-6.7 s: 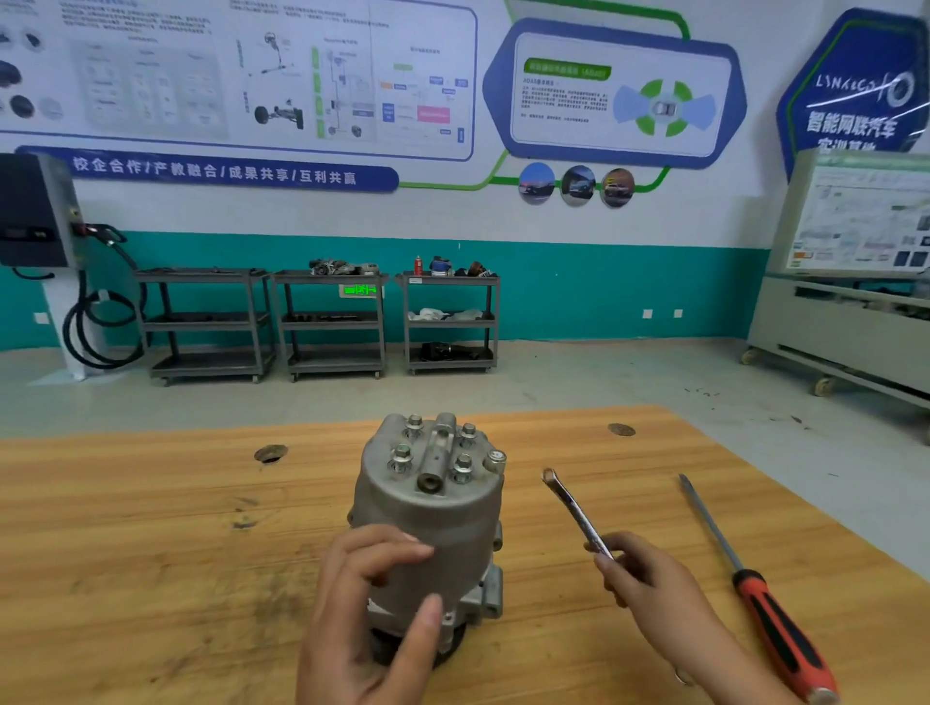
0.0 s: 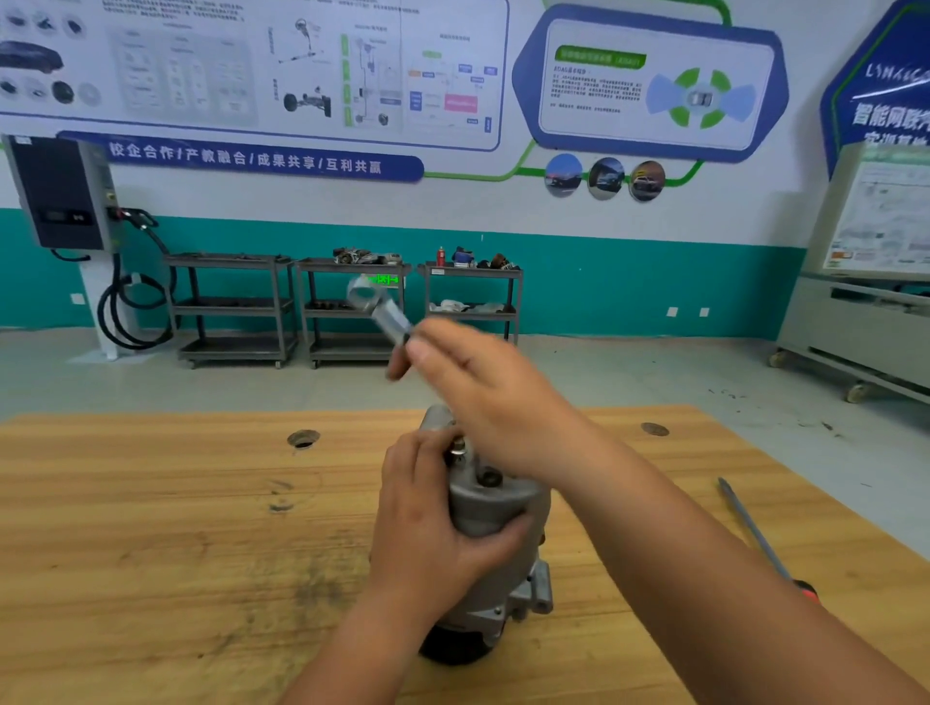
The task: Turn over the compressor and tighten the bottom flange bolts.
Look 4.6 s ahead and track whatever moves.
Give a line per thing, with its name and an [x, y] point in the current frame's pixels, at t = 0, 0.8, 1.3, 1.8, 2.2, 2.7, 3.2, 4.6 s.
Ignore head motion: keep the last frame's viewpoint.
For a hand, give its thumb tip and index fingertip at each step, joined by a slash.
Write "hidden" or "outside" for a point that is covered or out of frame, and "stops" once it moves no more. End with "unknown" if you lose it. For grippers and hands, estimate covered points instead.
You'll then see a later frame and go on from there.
silver offset ring wrench: [421, 356] [614, 433] [458, 549] [404, 384] [526, 382] [594, 568] [384, 388] [397, 397]
left hand: [520, 504]/[461, 434] [466, 440]/[460, 441] unknown
right hand: [400, 339]/[389, 380] [700, 405]/[676, 431] [434, 527]/[386, 516] [342, 364]/[338, 368] [527, 327]/[518, 317] [595, 567]/[549, 562] [352, 363]/[344, 392] [353, 362]/[364, 435]

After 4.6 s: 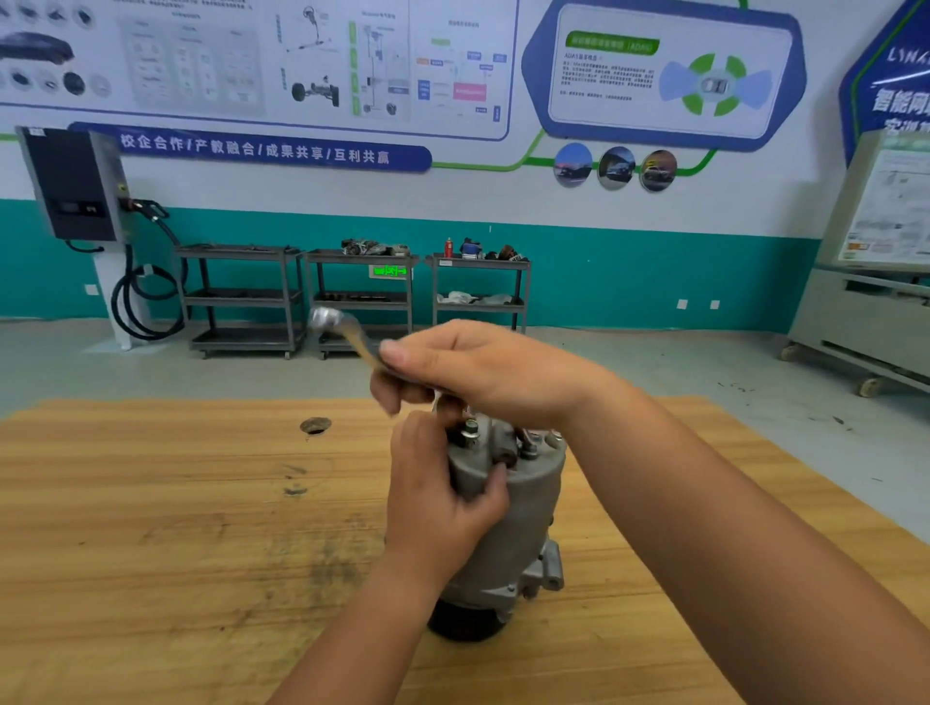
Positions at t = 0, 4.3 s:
silver offset ring wrench: [414, 378] [646, 408]
left hand: [503, 453]/[465, 419] [465, 420]/[474, 423]
right hand: [372, 344]/[383, 413] [743, 389]/[712, 418]

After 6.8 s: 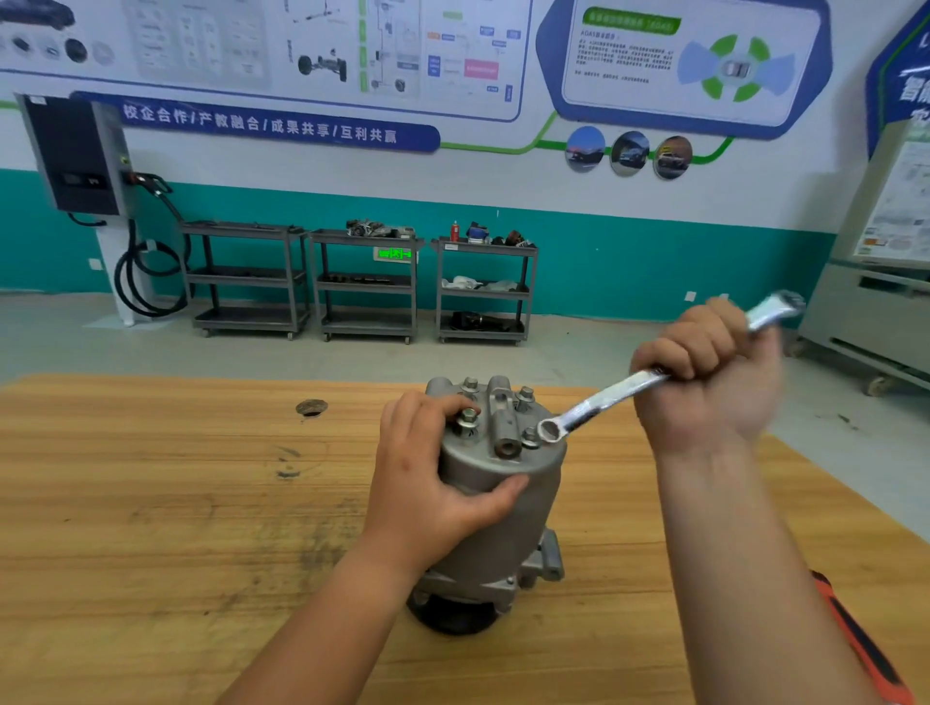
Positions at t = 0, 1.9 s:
silver offset ring wrench: [661, 372] [731, 379]
right hand: [739, 303]/[733, 344] [884, 333]/[773, 405]

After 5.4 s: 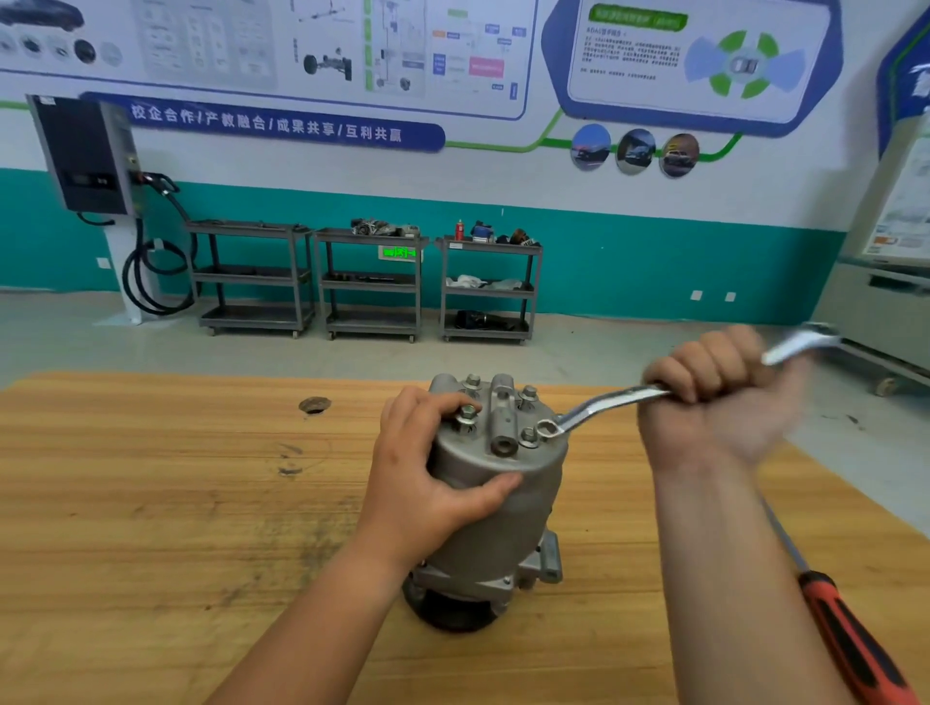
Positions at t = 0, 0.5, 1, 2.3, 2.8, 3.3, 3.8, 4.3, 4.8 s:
gray metal compressor: [488, 509] [490, 505] [486, 503] [499, 507] [506, 501] [501, 499] stops
silver offset ring wrench: [676, 384] [587, 385] [645, 516] [672, 422] [653, 392] [638, 367] [699, 492] [411, 408] [573, 350]
left hand: [519, 474]/[484, 403] [518, 472]/[481, 403] [506, 463]/[482, 403] [524, 470]/[496, 405] [516, 455]/[491, 418] [485, 437]/[483, 407] [483, 438]/[465, 378] [498, 438]/[471, 381] [485, 441]/[469, 382]
right hand: [763, 332]/[728, 374] [646, 344]/[642, 373] [723, 388]/[599, 485] [808, 393]/[750, 429] unknown

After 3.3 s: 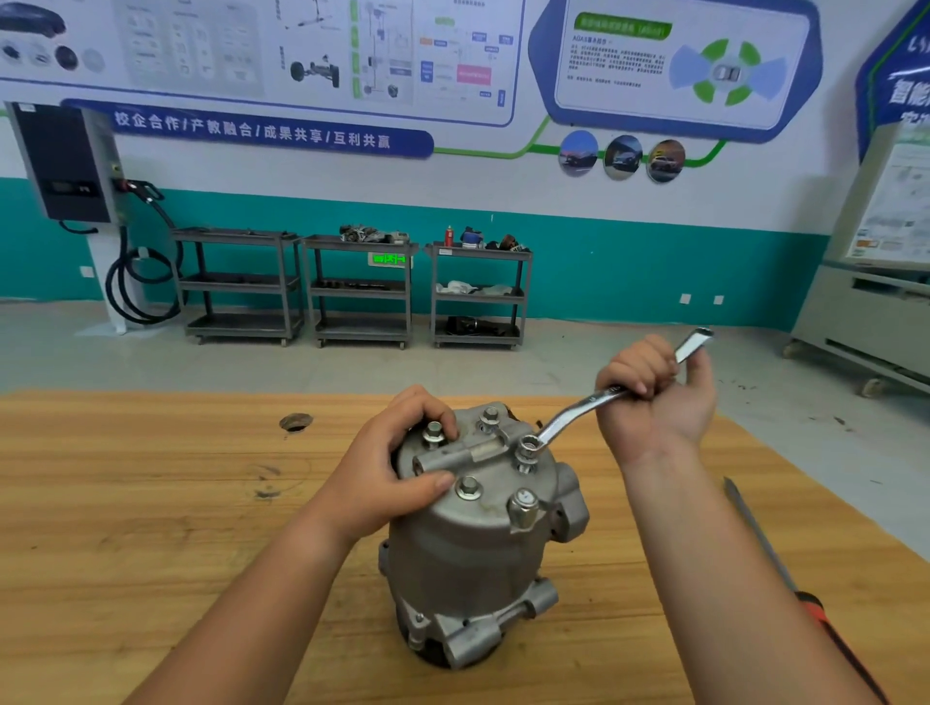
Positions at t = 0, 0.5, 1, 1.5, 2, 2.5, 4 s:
silver offset ring wrench: [618, 390] [674, 531] [375, 446] [553, 370] [507, 593] [468, 359] [444, 373]
left hand: [457, 470]/[456, 436] [455, 470]/[438, 404] stops
right hand: [687, 341]/[673, 379] [691, 460]/[653, 554] [299, 451]/[349, 460] [564, 302]/[539, 315] [462, 643]/[449, 609] [433, 332]/[419, 333] [415, 352]/[404, 364]

